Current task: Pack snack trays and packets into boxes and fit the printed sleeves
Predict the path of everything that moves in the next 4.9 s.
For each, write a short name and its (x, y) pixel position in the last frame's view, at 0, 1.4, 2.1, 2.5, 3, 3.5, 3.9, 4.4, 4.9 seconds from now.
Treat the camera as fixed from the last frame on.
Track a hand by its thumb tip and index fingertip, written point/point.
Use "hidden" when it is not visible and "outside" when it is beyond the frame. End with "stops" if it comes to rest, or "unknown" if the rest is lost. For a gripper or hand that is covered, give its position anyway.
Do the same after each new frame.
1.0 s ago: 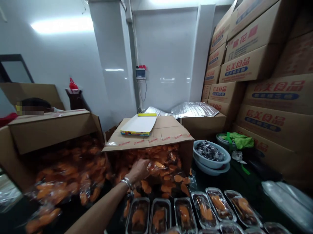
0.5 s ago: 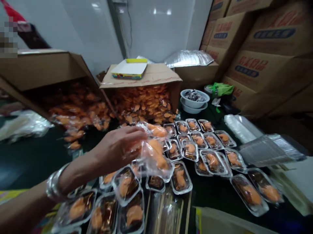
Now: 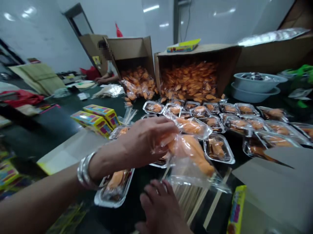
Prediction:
bunch of orange snack packets: (190, 156) (147, 227) (147, 199) stops
yellow printed snack box: (269, 205) (269, 205) (269, 205) (272, 228) (270, 226) outside outside outside outside
wrapped orange snack: hidden (172, 196) (204, 186) outside (309, 232) hidden hidden hidden hidden
left hand: (168, 144)/(178, 141) (148, 222)/(157, 193) (195, 185)/(204, 185) (302, 224)/(306, 231) (267, 176)/(244, 155) unknown

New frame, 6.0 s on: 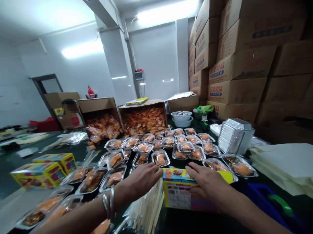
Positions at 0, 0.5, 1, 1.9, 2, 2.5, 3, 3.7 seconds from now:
yellow printed snack box: (191, 190) (189, 192) (189, 192) (194, 187) (195, 190) (197, 188) (197, 189) (193, 185)
left hand: (155, 176)/(160, 180) (159, 174)/(159, 172) (161, 173)/(162, 176) (178, 181)/(187, 168) (177, 181)/(187, 168) (176, 182)/(187, 169) (175, 182)/(189, 172) (183, 182)/(197, 177)
right hand: (195, 187)/(185, 168) (194, 188)/(184, 170) (193, 183)/(186, 169) (233, 182)/(216, 177) (231, 175)/(222, 177) (229, 172)/(224, 172) (224, 193)/(218, 175) (237, 199)/(228, 183)

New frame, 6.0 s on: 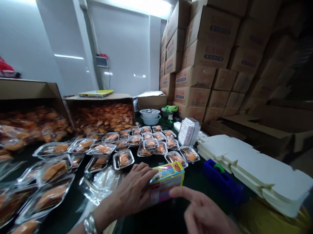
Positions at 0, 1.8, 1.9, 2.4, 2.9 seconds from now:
yellow printed snack box: (161, 184) hidden (53, 217) hidden outside
left hand: (147, 187)/(161, 173) outside outside unknown

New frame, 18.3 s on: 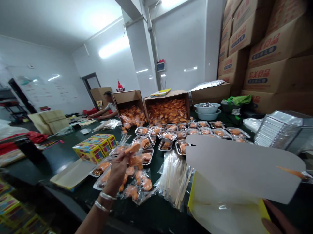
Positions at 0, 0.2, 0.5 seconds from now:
small bunch of wrapped orange snacks: (133, 153) (133, 153) (210, 185)
left hand: (133, 153)/(133, 151) (132, 152)/(132, 152) (202, 177)/(204, 180)

